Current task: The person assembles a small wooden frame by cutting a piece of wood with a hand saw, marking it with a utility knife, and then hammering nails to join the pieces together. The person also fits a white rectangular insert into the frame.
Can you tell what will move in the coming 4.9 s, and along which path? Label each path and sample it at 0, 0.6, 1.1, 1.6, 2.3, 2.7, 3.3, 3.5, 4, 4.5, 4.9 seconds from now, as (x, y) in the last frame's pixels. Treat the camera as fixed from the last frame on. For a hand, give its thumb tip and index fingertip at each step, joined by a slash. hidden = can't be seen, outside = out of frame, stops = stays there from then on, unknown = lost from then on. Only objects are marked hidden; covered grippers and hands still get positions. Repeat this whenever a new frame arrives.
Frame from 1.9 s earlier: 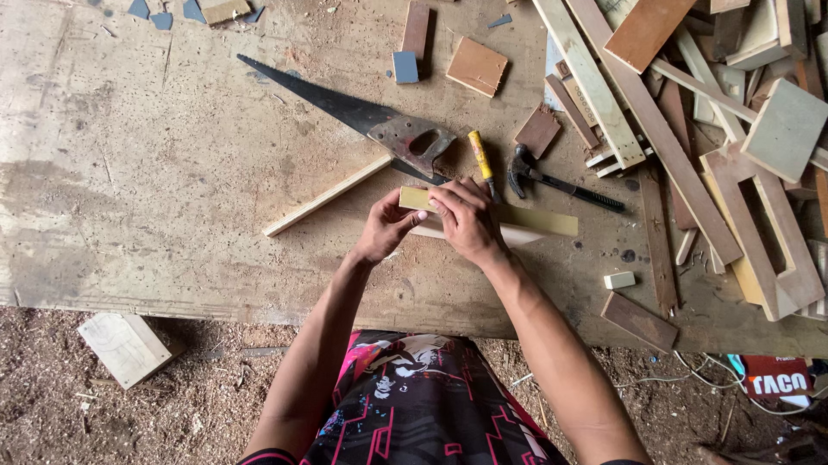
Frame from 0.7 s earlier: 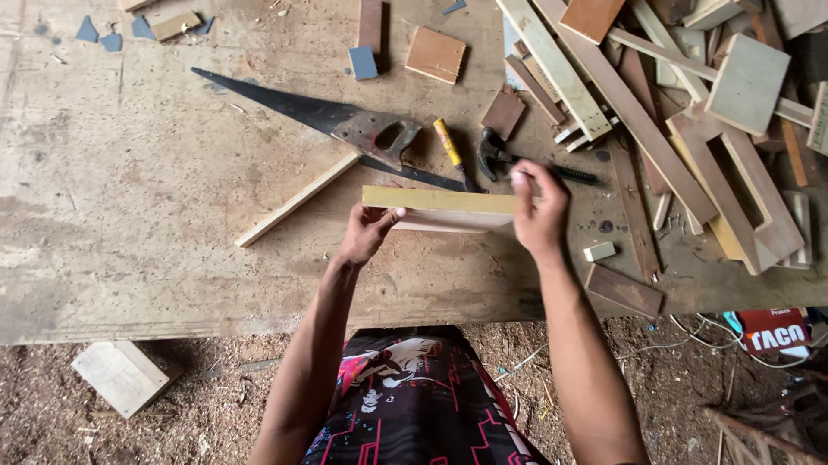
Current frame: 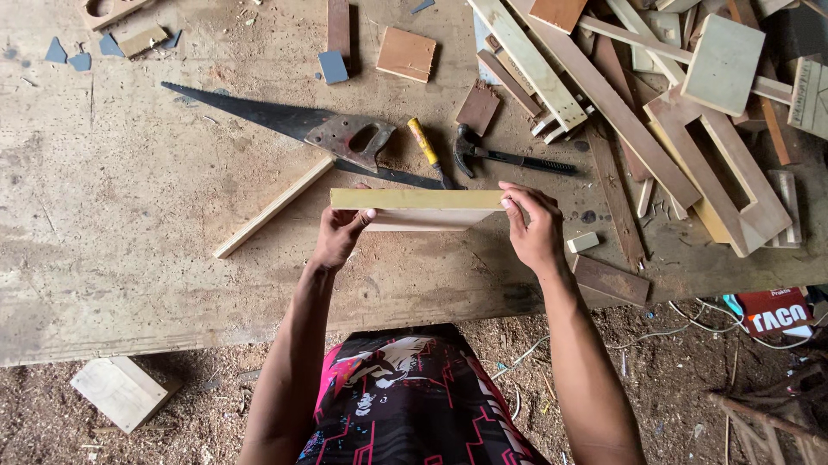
left hand: (375, 213)/(373, 197) (374, 211)/(373, 200) (373, 212)/(373, 200) (373, 212)/(374, 202) (372, 212)/(373, 204) (373, 214)/(372, 196) (355, 213)/(355, 190) stops

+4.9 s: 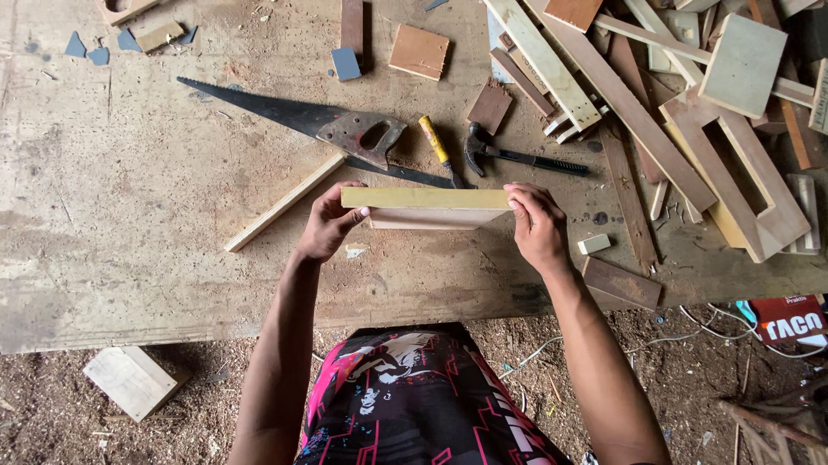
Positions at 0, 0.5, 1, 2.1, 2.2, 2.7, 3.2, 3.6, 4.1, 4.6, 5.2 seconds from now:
yellow-faced wooden strip: (426, 198) (426, 200) (437, 200) (379, 193) (381, 204) (388, 222) (396, 215) (396, 215) (396, 215) (401, 210) (390, 219)
square pinkish plywood board: (428, 220) (429, 222) (434, 223) (489, 234) (518, 236) (603, 229) (611, 223) stops
black claw hammer: (517, 156) (517, 156) (517, 156) (517, 156) (517, 156) (517, 156) (517, 156) (517, 156) (517, 156) (516, 153) (500, 195)
left hand: (365, 211)/(367, 189) (365, 211)/(366, 190) (368, 211)/(368, 190) (324, 241)/(316, 224) (331, 251)/(322, 235) (333, 260)/(331, 245) (421, 263)/(420, 247) (439, 265)/(440, 252) (430, 217)/(425, 213) (431, 204)/(434, 200) (435, 215)/(434, 202)
right hand: (511, 199)/(510, 191) (513, 200)/(510, 192) (542, 185)/(529, 185) (571, 172)/(564, 172) (592, 169)/(589, 169) (586, 157)/(586, 157) (447, 246)/(446, 245) (443, 259)/(440, 257) (536, 168)/(543, 136) (533, 159)/(530, 148) (515, 205)/(514, 205)

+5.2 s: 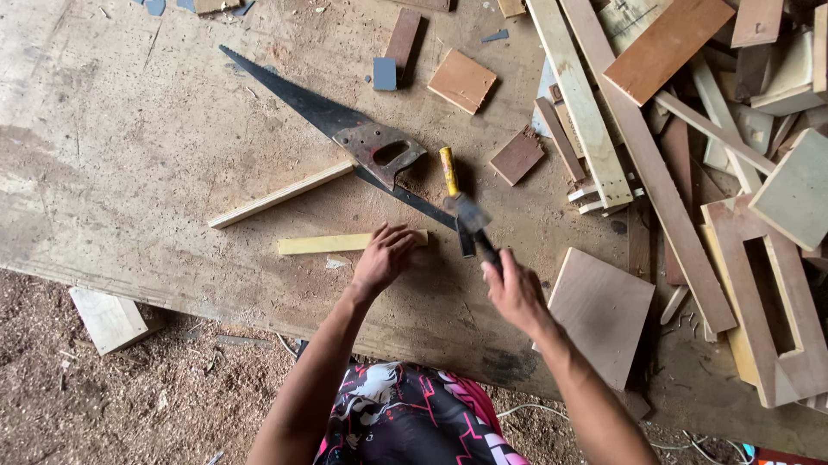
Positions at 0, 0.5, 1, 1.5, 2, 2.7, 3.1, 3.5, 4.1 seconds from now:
black claw hammer: (486, 248) (455, 272) (444, 270) (446, 271) (447, 270) (450, 269) (447, 261) (449, 255) (441, 252)
left hand: (413, 248)/(418, 234) (410, 247)/(413, 230) (408, 247)/(413, 230) (407, 245)/(413, 227) (406, 243)/(414, 229) (382, 242)/(392, 224) (385, 227)/(392, 231) stops
right hand: (490, 267)/(492, 266) (458, 290)/(462, 297) (448, 288)/(454, 293) (449, 288)/(456, 296) (451, 290)/(453, 294) (453, 290)/(460, 294) (452, 282)/(455, 284) (450, 278)/(455, 270) (442, 269)/(447, 276)

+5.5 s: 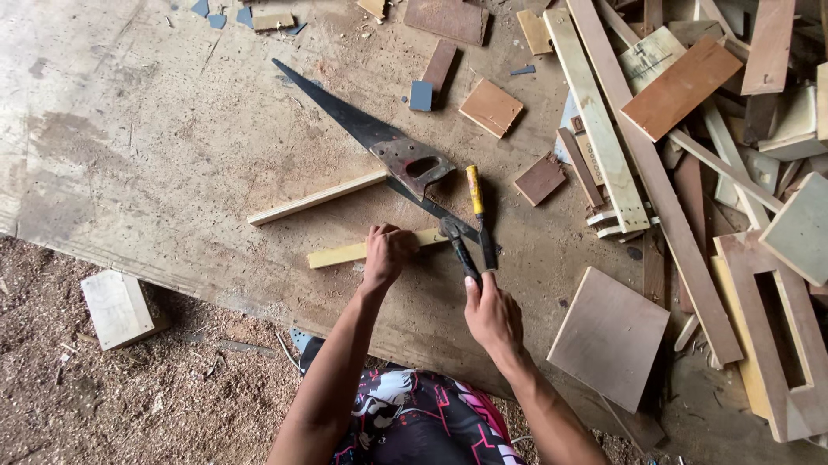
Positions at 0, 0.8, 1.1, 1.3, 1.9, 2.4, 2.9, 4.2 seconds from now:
yellow-faced wooden strip: (379, 247) (378, 248) (376, 252) (375, 251) (387, 269) (389, 256) (424, 292) (498, 355)
black claw hammer: (466, 261) (460, 268) (476, 254) (457, 269) (485, 274) (498, 271) (542, 320) (571, 443)
left hand: (408, 237)/(415, 243) (413, 243)/(415, 238) (408, 243)/(412, 248) (410, 242)/(413, 240) (412, 256)/(401, 237) (411, 237)/(408, 231) (460, 296)/(455, 280) (585, 235)/(576, 241)
right hand: (471, 280)/(476, 286) (459, 281)/(469, 288) (470, 279)/(474, 279) (460, 287)/(465, 292) (487, 295)/(489, 305) (498, 295)/(497, 310) (534, 340)/(531, 351) (563, 460)/(556, 459)

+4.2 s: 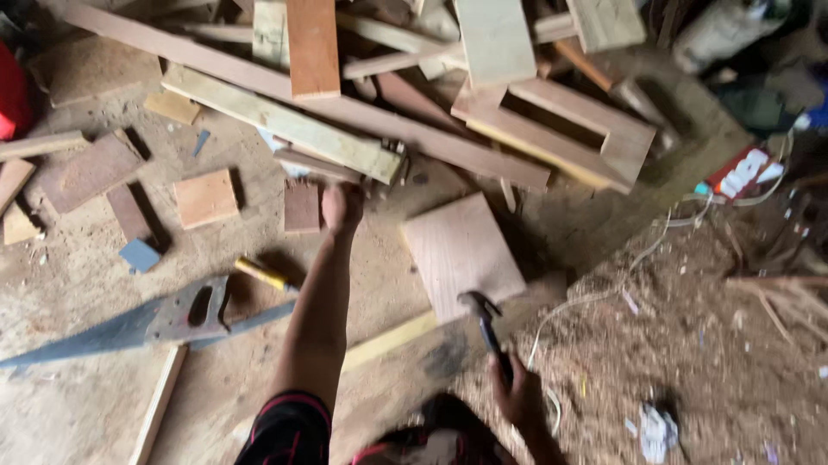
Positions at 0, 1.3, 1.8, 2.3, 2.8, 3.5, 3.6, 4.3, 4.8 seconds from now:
yellow-faced wooden strip: (386, 342) (386, 342) (303, 359) (304, 356) (310, 346) (317, 331) (317, 336) (309, 347) (309, 343)
black claw hammer: (492, 338) (334, 356) (324, 362) (322, 366) (318, 375) (313, 385) (310, 382) (318, 385) (309, 383)
left hand: (359, 179)/(363, 187) (240, 404)/(237, 404) (264, 407)/(263, 400) (266, 403)/(267, 394) (277, 401)/(275, 386) (292, 392)/(283, 371) (286, 395)/(281, 375) (286, 401)/(256, 386) (271, 400)/(259, 386)
right hand: (495, 359)/(495, 360) (351, 372)/(365, 375) (342, 376)/(358, 378) (338, 381)/(353, 380) (336, 389)/(354, 385) (332, 396)/(346, 387) (329, 393)/(345, 387) (334, 395)/(348, 389) (327, 394)/(341, 390)

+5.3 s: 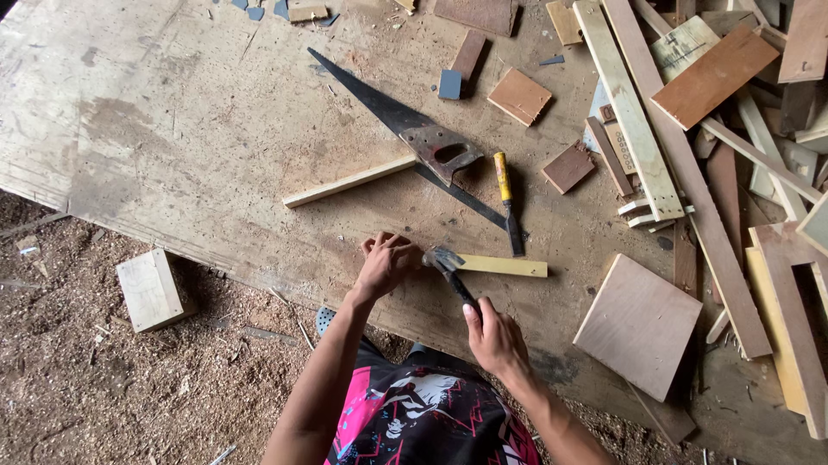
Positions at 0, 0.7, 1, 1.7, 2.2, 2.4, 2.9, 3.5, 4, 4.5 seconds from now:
yellow-faced wooden strip: (466, 261) (465, 260) (467, 259) (467, 263) (466, 260) (468, 260) (469, 261) (472, 262) (463, 260) (475, 227)
black claw hammer: (459, 285) (459, 283) (469, 277) (465, 283) (479, 273) (485, 277) (493, 284) (487, 289) (542, 302) (557, 290)
right hand: (469, 307)/(472, 318) (465, 303)/(470, 305) (471, 302)/(473, 305) (471, 305)/(473, 314) (484, 301)/(481, 304) (482, 309)/(486, 292) (498, 307)/(498, 318) (494, 313)/(493, 325) (534, 322)/(535, 326) (550, 302)/(556, 300)

